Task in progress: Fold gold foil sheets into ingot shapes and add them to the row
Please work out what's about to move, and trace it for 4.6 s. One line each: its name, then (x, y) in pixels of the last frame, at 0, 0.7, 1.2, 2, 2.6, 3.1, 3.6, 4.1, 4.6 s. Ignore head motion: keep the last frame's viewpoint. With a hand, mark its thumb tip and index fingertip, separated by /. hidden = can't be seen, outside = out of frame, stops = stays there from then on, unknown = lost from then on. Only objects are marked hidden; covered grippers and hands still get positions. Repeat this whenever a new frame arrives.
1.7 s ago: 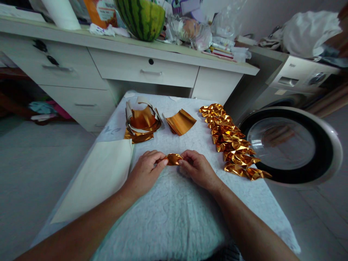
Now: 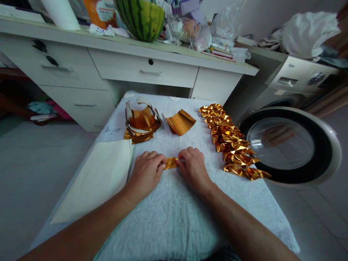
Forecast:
left hand: (163, 164)/(165, 167) (158, 166)/(165, 166) (159, 167)/(165, 166) (157, 168)/(165, 165) (158, 168)/(165, 166) (157, 168)/(165, 165) (164, 166)/(164, 166) (156, 169)/(162, 164) (156, 169)/(164, 164)
right hand: (179, 160)/(178, 161) (166, 167)/(174, 164) (164, 166)/(174, 163) (177, 163)/(179, 157) (186, 162)/(183, 154) (178, 165)/(175, 161) (173, 165)/(173, 163) (167, 167)/(173, 163) (175, 165)/(176, 159)

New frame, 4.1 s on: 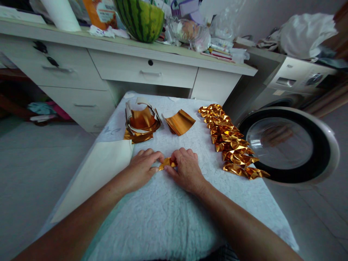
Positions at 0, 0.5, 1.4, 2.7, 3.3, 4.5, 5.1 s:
gold foil ingot: (167, 164) (169, 163) (170, 164) (171, 163) (168, 164) (173, 165) (176, 162)
left hand: (156, 168)/(162, 164) (156, 168)/(164, 163) (159, 170)/(164, 167) (164, 161)/(166, 164) (161, 161)/(163, 163) (163, 155)/(163, 162) (165, 161)/(165, 159)
right hand: (167, 167)/(172, 162) (175, 164)/(176, 158) (182, 168)/(178, 162) (181, 165)/(179, 165) (178, 165)/(174, 164) (184, 163)/(186, 163) (188, 164)/(187, 160)

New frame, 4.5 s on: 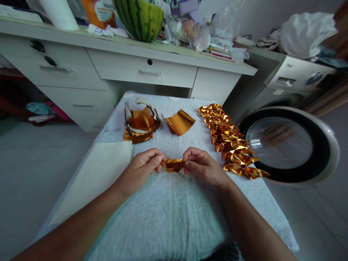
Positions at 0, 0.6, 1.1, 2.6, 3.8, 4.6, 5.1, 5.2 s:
left hand: (162, 156)/(163, 163) (165, 161)/(165, 160) (166, 164)/(166, 163) (169, 170)/(165, 168) (163, 162)/(166, 156) stops
right hand: (184, 163)/(186, 163) (188, 164)/(187, 161) (188, 166)/(185, 163) (183, 168)/(185, 166) (179, 163)/(179, 164) stops

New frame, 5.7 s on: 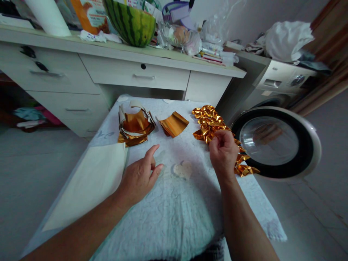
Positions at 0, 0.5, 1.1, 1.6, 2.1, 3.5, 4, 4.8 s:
gold foil ingot: (204, 136) (221, 134) stops
folded white paper: (91, 183) (91, 183) (91, 183) (99, 180) (101, 177) hidden hidden (76, 181)
left hand: (160, 165)/(159, 147) (159, 167)/(162, 151) (144, 163)/(143, 150) (115, 171)/(103, 157) (114, 170)/(102, 156) unknown
right hand: (215, 139)/(213, 136) (237, 136)/(239, 131) (189, 150)/(185, 148) (189, 152)/(185, 150) (189, 152)/(185, 150) (142, 200)/(139, 196) (90, 230)/(99, 222) outside

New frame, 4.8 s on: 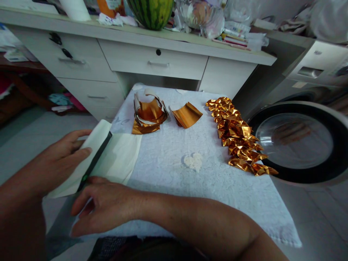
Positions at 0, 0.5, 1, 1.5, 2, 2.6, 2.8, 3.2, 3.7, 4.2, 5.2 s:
folded white paper: (99, 159) (99, 160) (99, 159) (99, 160) (99, 160) (97, 163) (98, 163) (98, 163) (106, 162) (119, 160) (113, 155)
right hand: (63, 243)/(76, 222) (60, 242)/(72, 222) (69, 237)/(80, 218) (66, 240)/(77, 219) (70, 236)/(79, 216) (117, 186)/(118, 180) (142, 171)/(140, 166) (162, 154)/(160, 151) (163, 153)/(162, 152) (183, 136)/(181, 136) (181, 139)/(180, 130)

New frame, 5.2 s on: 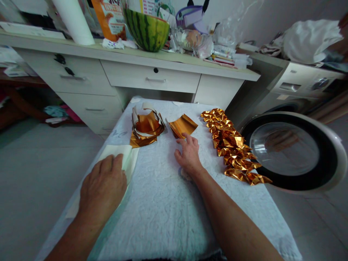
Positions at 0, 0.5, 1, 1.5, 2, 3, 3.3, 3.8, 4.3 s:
gold foil sheet: (183, 127) (181, 128) (181, 142) (173, 158) (173, 166) (177, 161) (174, 166) stops
folded white paper: (110, 170) (102, 179) stops
left hand: (122, 170)/(122, 157) (150, 174)/(151, 160) (165, 168)/(159, 148) (165, 172)/(169, 172) (173, 182)/(170, 186) (161, 171)/(165, 153) (162, 177)/(170, 166) (168, 171)/(168, 174) (164, 166)/(165, 158)
right hand: (178, 150)/(176, 141) (188, 143)/(182, 136) (194, 151)/(192, 150) (190, 157)/(188, 160) (184, 159)/(182, 144) (189, 156)/(187, 154) (189, 165)/(183, 164) (185, 166)/(185, 174) (184, 167)/(185, 161)

